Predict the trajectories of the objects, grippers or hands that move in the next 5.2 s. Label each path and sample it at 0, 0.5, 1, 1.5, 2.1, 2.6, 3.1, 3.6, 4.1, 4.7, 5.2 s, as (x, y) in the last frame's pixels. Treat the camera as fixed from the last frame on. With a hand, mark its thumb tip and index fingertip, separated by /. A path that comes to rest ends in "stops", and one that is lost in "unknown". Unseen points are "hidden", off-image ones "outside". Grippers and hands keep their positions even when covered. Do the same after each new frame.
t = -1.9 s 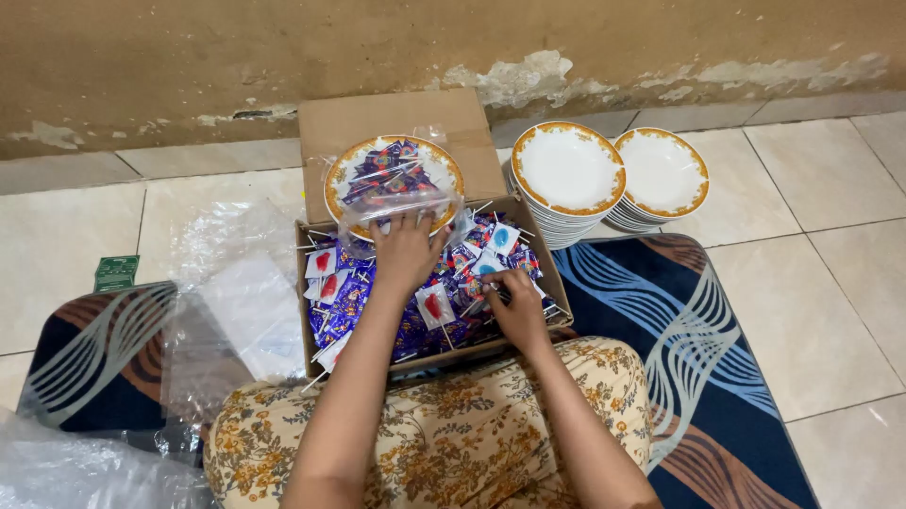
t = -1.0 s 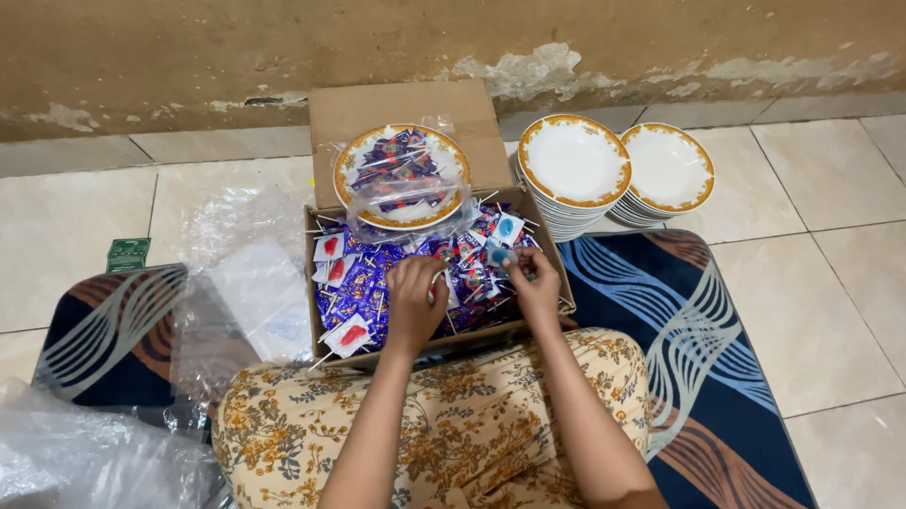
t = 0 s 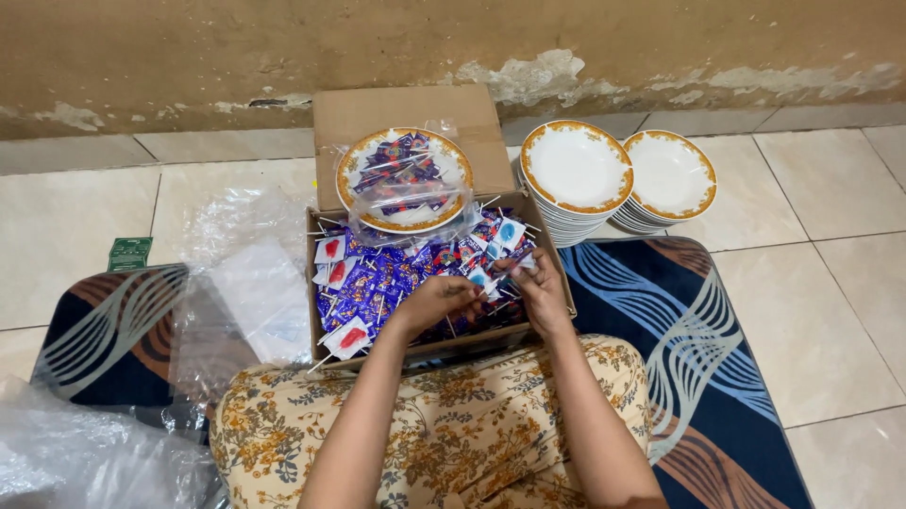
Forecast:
purple-wrapped lollipop: (518, 269) (444, 223) (411, 196) hidden hidden hidden hidden hidden hidden hidden hidden
purple-wrapped lollipop: hidden hidden hidden hidden hidden hidden (498, 256) (511, 253) (507, 258) (448, 233) (425, 195)
left hand: (477, 294)/(483, 299) (415, 265)/(420, 267) (418, 209)/(424, 211) (406, 211)/(407, 216) (402, 194)/(398, 193) (424, 241)/(430, 229) (421, 269)/(428, 264) (420, 272)/(428, 267) (476, 267)/(477, 267) (425, 259)/(433, 261) (410, 221)/(420, 219)
right hand: (512, 268)/(528, 255) (493, 274)/(503, 251) (492, 275)/(499, 256) (493, 274)/(499, 256) (495, 274)/(498, 259) (489, 272)/(494, 248) (498, 261)/(501, 261) (532, 251)/(531, 248) (525, 244)/(526, 243) (517, 248)/(515, 249) (519, 249)/(515, 251)

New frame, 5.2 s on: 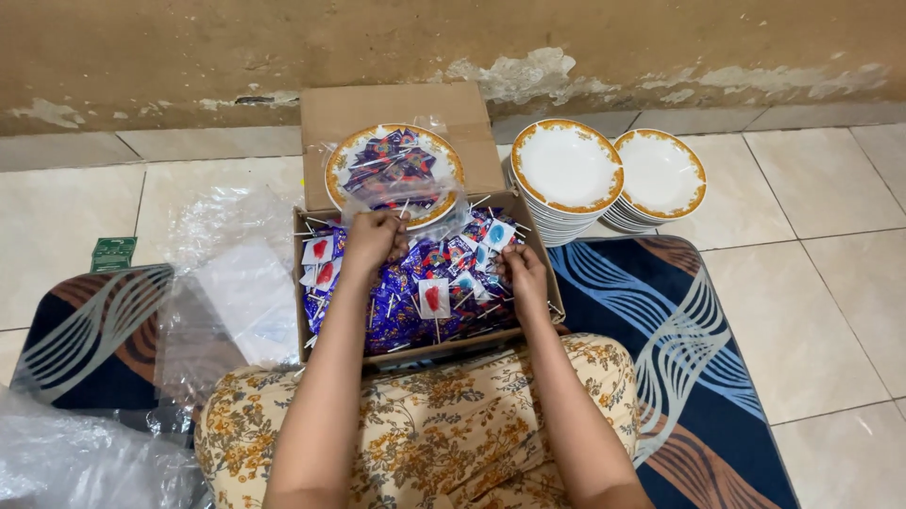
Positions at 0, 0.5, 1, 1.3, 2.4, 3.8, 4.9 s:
purple-wrapped lollipop: hidden hidden hidden hidden (449, 249) (406, 223) (403, 185)
left hand: (397, 221)/(407, 219) (405, 210)/(409, 204) (410, 208)/(407, 208) (413, 229)/(418, 213) (440, 261)/(431, 257) (398, 240)/(410, 244) (400, 186)/(401, 180)
right hand: (507, 249)/(503, 251) (504, 248)/(501, 250) (502, 253)/(500, 249) (474, 266)/(485, 244) (484, 253)/(485, 245) stops

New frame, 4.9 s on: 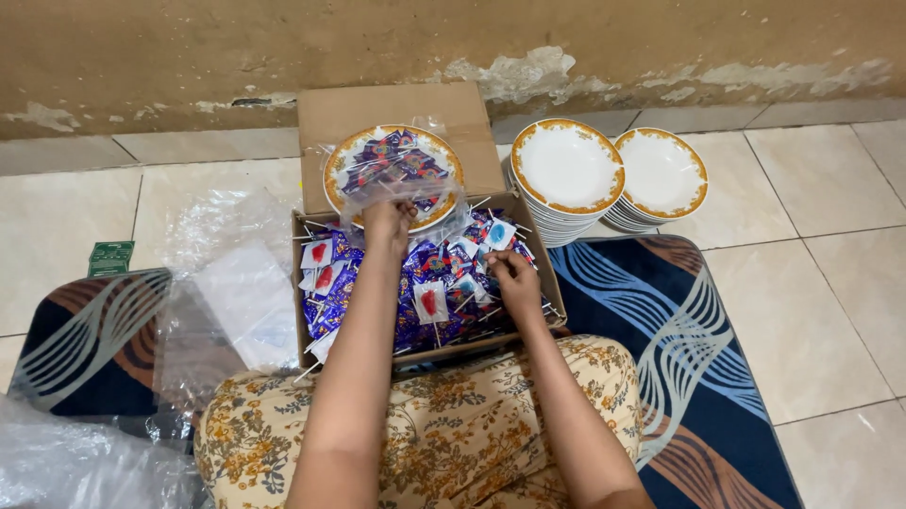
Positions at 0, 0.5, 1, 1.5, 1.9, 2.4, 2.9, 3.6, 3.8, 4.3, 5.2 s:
purple-wrapped lollipop: hidden hidden hidden hidden hidden hidden (428, 259) (403, 235) (419, 252) (402, 224) (385, 198)
left hand: (398, 190)/(399, 183) (385, 182)/(387, 184) (397, 178)/(391, 184) (418, 197)/(411, 185) (400, 177)/(405, 180) (409, 178)/(399, 170) (426, 253)/(428, 245) (412, 243)/(400, 236) (409, 245)/(420, 244) (413, 252)/(409, 246) (393, 214)/(393, 207)

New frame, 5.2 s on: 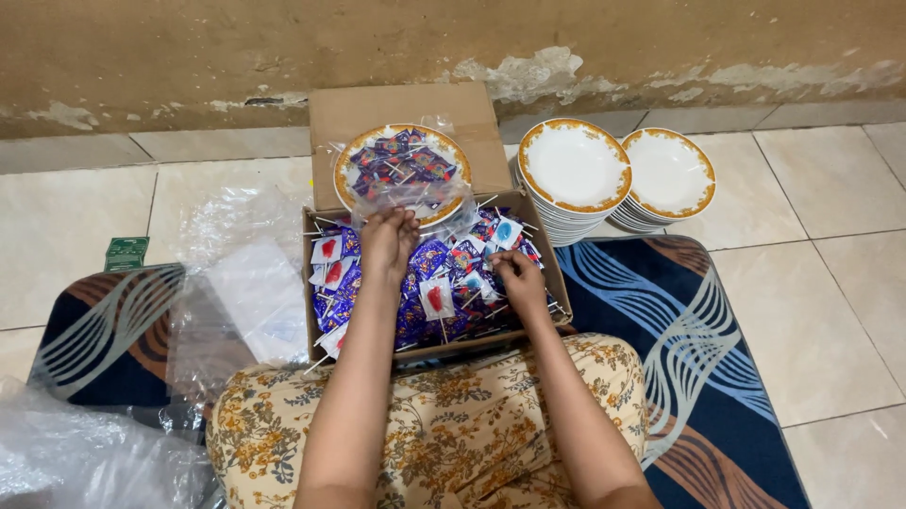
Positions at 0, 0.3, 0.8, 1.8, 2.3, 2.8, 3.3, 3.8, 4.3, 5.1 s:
purple-wrapped lollipop: hidden hidden hidden (437, 224) (421, 215) (431, 188) hidden hidden hidden hidden
left hand: (401, 211)/(401, 205) (403, 193)/(398, 182) (417, 219)/(412, 199) (441, 237)/(440, 226) (417, 233)/(402, 224) (422, 205)/(425, 199) (418, 195)/(411, 209) (430, 223)/(437, 214) (462, 268)/(458, 253) (469, 252)/(466, 246)
right hand: (491, 261)/(488, 255) (491, 260)/(488, 254) (499, 257)/(495, 251) (497, 269)/(495, 265) (497, 270)/(493, 266) (498, 269)/(494, 265) (494, 272)/(490, 267) (502, 267)/(499, 264) (501, 274)/(499, 266) (490, 281)/(498, 262)

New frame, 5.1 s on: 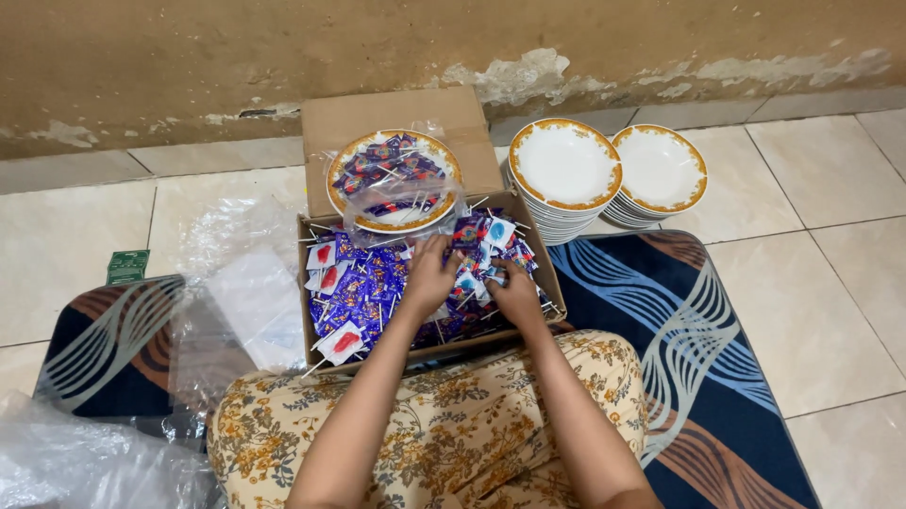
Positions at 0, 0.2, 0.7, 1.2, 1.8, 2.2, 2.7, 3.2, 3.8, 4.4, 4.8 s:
purple-wrapped lollipop: (470, 235) (442, 220) (413, 205) hidden hidden hidden hidden hidden hidden hidden hidden
left hand: (460, 254)/(457, 248) (446, 251)/(447, 242) (414, 234)/(421, 219) (420, 201)/(420, 198) (407, 190)/(408, 185) (401, 174)/(402, 174) (422, 193)/(421, 186) (469, 274)/(478, 256) (465, 278)/(467, 256) (460, 271)/(460, 251) (445, 265)/(445, 256)
right hand: (484, 282)/(491, 263) (484, 282)/(491, 263) (483, 281)/(490, 263) (482, 281)/(486, 264) (482, 282)/(488, 265) (483, 282)/(488, 265) (481, 282)/(484, 261) (490, 278)/(494, 260) (485, 280)/(486, 262) (485, 277)/(485, 252) (494, 264)/(497, 254)

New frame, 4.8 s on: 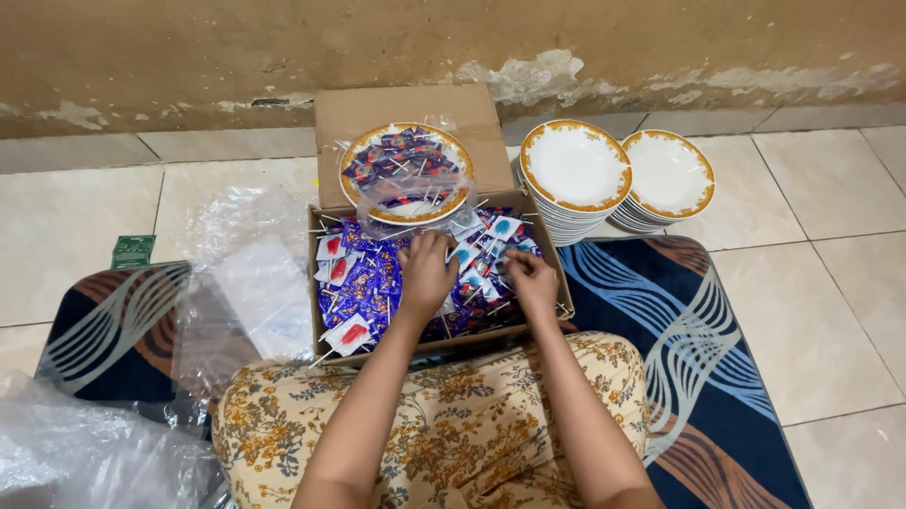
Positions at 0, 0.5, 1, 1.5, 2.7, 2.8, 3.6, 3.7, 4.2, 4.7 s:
purple-wrapped lollipop: hidden hidden hidden (431, 251) (431, 217) (415, 208) hidden hidden hidden hidden
left hand: (453, 260)/(454, 252) (471, 260)/(467, 248) (482, 264)/(483, 262) (419, 264)/(417, 256) (422, 253)/(425, 253) (417, 233)/(419, 235) (415, 187)/(415, 175) (414, 180)/(411, 173) (400, 178)/(406, 177) (418, 180)/(423, 181)
right hand: (502, 261)/(505, 252) (505, 273)/(507, 257) (504, 269)/(507, 262) (500, 278)/(502, 270) (498, 277)/(497, 272) (497, 275)/(496, 271) (494, 273)/(495, 268) (494, 273)/(495, 267) (491, 271)/(493, 266) (500, 266)/(502, 262)

